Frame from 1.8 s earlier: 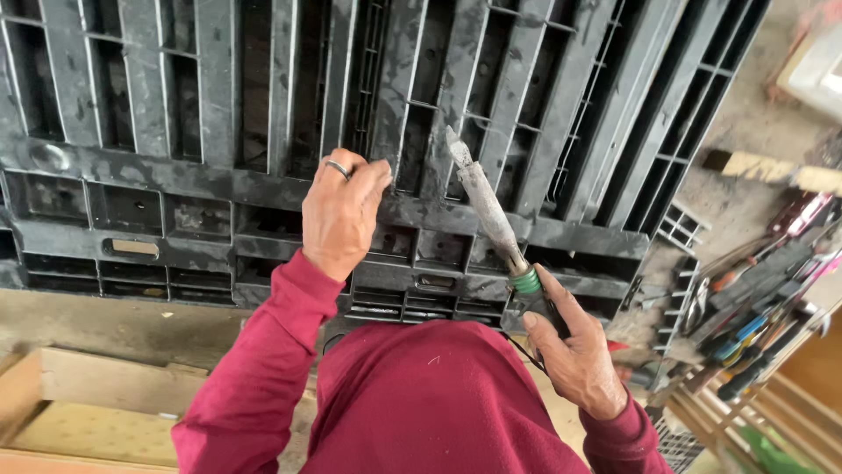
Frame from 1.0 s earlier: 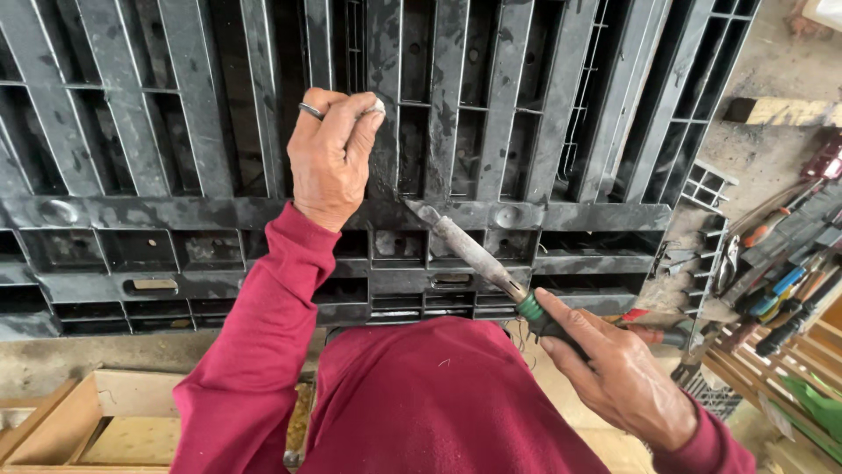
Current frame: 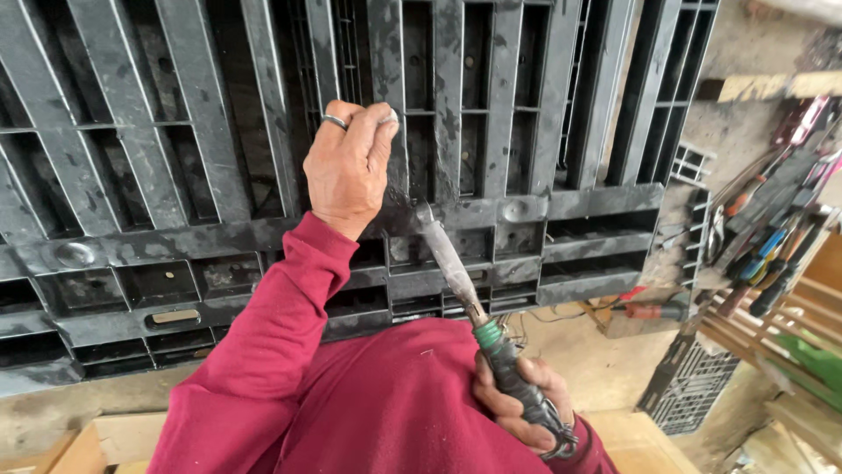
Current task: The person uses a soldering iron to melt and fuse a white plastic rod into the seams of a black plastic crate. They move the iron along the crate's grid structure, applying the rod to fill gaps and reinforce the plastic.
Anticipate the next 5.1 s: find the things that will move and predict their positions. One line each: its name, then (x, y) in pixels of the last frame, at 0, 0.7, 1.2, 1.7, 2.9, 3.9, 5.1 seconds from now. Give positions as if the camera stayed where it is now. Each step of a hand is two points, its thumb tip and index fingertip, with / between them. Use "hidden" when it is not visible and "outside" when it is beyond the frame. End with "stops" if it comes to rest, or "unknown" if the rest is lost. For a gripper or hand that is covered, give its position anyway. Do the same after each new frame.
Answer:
soldering iron with green handle: (478, 315) (465, 317) (459, 314) (477, 299) (535, 280) (568, 228) (594, 249)
small crumpled grey-white rag: (389, 117) (385, 119) (386, 119) (383, 117) hidden (389, 139) (389, 136)
left hand: (390, 122)/(386, 112) (388, 122)/(381, 112) (389, 120)/(382, 113) (386, 121)/(379, 111) (426, 233)/(430, 225) (394, 141)/(388, 132) (393, 138)/(387, 130)
right hand: (529, 360)/(491, 379) (509, 353)/(467, 379) (505, 352)/(464, 374) (515, 335)/(474, 354) (548, 338)/(557, 299) (607, 266)/(589, 212) (652, 261)/(602, 278)

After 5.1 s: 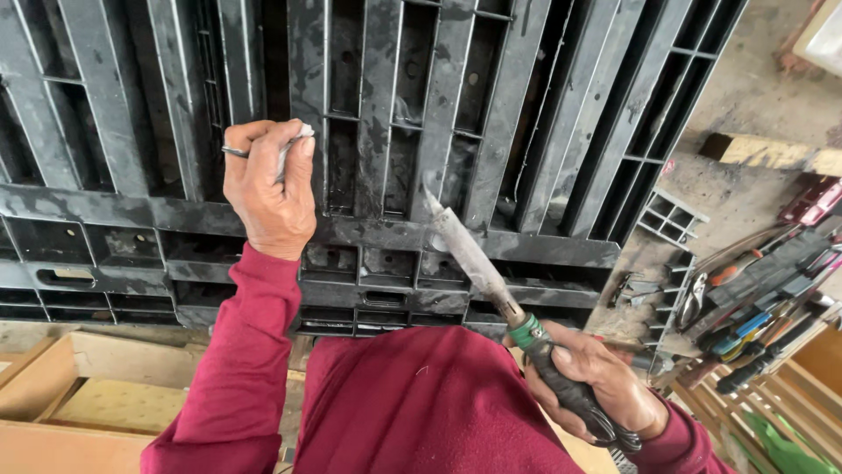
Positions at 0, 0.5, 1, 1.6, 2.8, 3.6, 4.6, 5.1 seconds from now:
soldering iron with green handle: (512, 312) (480, 314) (470, 339) (451, 305) (456, 296) (457, 293) (456, 281) (455, 256)
small crumpled grey-white rag: (301, 134) (301, 134) (298, 136) (288, 136) stops
left hand: (307, 138)/(299, 127) (308, 138)/(298, 125) (303, 141)/(292, 128) (293, 140)/(283, 129) stops
right hand: (563, 346)/(514, 345) (537, 331)/(489, 361) (502, 389)/(484, 373) (475, 372)/(474, 297) (487, 353)/(477, 286) (486, 351)/(477, 282) (484, 339)/(477, 269) (483, 323)/(482, 246)

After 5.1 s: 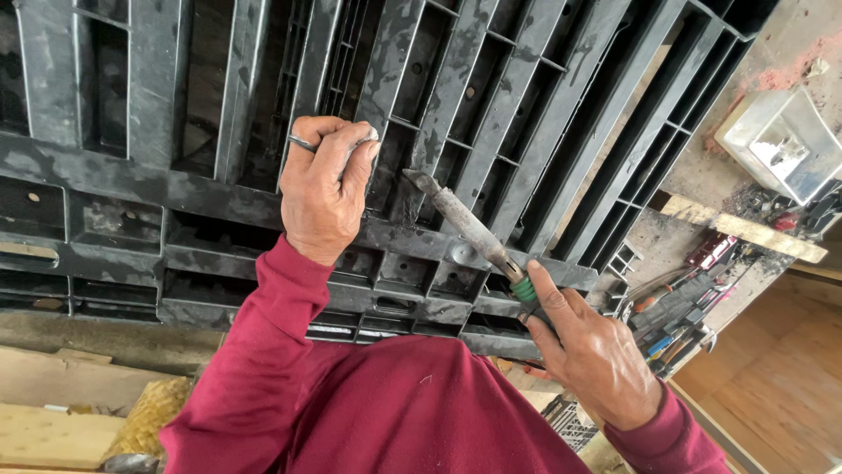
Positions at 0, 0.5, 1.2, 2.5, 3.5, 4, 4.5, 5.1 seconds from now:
soldering iron with green handle: (507, 266) (514, 267) (514, 251) (509, 242) (523, 242) (521, 236) (526, 235) (519, 247)
right hand: (528, 328)/(538, 258) (538, 326)/(542, 258) (541, 309)/(545, 240) (534, 300)/(538, 229) (551, 299)/(547, 221) (549, 290)/(549, 215) (552, 291)/(552, 220) (542, 312)/(547, 249)

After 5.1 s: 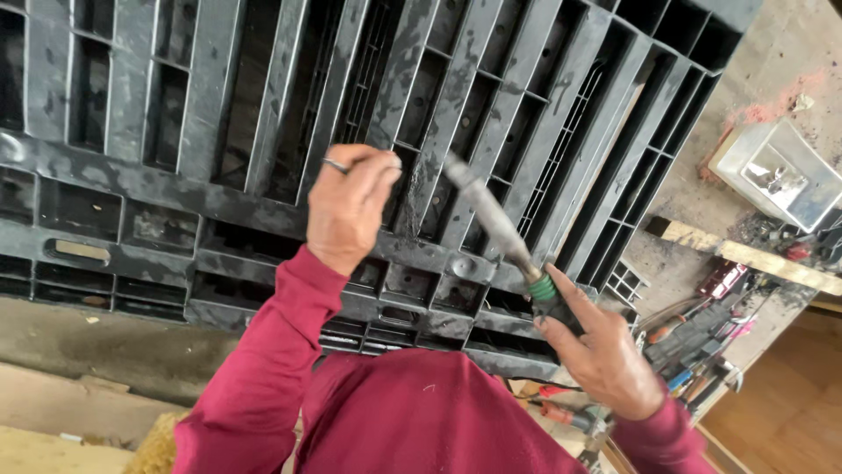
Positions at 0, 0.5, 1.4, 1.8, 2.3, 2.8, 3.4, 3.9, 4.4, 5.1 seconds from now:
soldering iron with green handle: (524, 262) (484, 288) (429, 331) (413, 316) (385, 327) (375, 321) (396, 319) (406, 316) (381, 327) (382, 320)
small crumpled grey-white rag: (395, 165) (374, 166) (338, 169) (338, 169) (339, 170) (336, 167) (334, 163) stops
left hand: (395, 168)/(394, 156) (397, 237)/(393, 235) (339, 174)/(335, 165) (338, 175)/(335, 164) (340, 176)/(337, 164) (336, 172)/(334, 160) stops
right hand: (546, 324)/(550, 265) (493, 348)/(505, 294) (432, 397)/(454, 344) (405, 380)/(435, 328) (368, 392)/(404, 343) (352, 382)/(394, 336) (412, 374)/(399, 336) (444, 364)/(405, 345) (390, 388)/(371, 367) (367, 382)/(410, 332)

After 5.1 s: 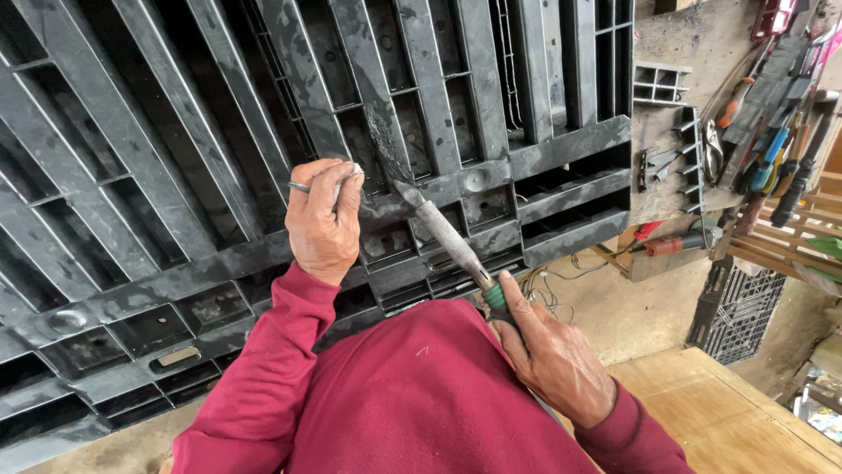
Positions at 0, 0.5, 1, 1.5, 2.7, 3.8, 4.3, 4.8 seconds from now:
soldering iron with green handle: (479, 274) (485, 270) (494, 261) (514, 231) (518, 201) (538, 135) (594, 168) (584, 172)
small crumpled grey-white rag: (354, 171) (354, 171) (352, 168) (340, 166) (381, 229) hidden hidden hidden
left hand: (360, 177)/(351, 169) (359, 177)/(350, 167) (357, 174)/(348, 166) (344, 172)/(335, 168) (390, 234)/(373, 221) (413, 185)/(406, 176) (434, 220)/(432, 217) (494, 237)/(496, 198)
right hand: (499, 329)/(509, 269) (507, 325)/(510, 273) (538, 289)/(519, 306) (545, 273)/(534, 217) (571, 231)/(536, 182) (584, 178)/(563, 125) (604, 230)/(589, 200) (584, 226)/(574, 203)

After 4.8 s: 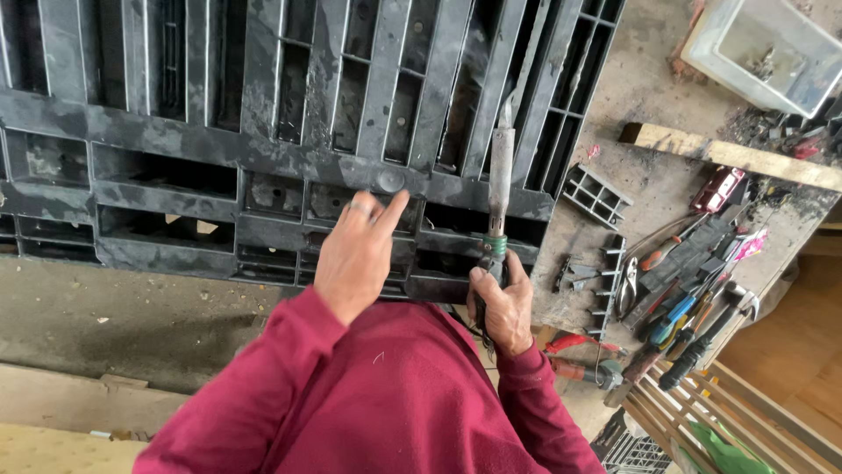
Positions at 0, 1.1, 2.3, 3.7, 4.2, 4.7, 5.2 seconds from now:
soldering iron with green handle: (497, 221) (361, 260) (28, 212) outside outside outside (26, 21)
small crumpled grey-white rag: hidden (236, 330) outside outside outside outside outside
left hand: (385, 232)/(402, 194) (237, 320)/(255, 299) outside outside outside outside outside
right hand: (476, 269)/(479, 249) (340, 313)/(351, 287) (28, 284)/(64, 254) outside outside outside outside/(78, 18)

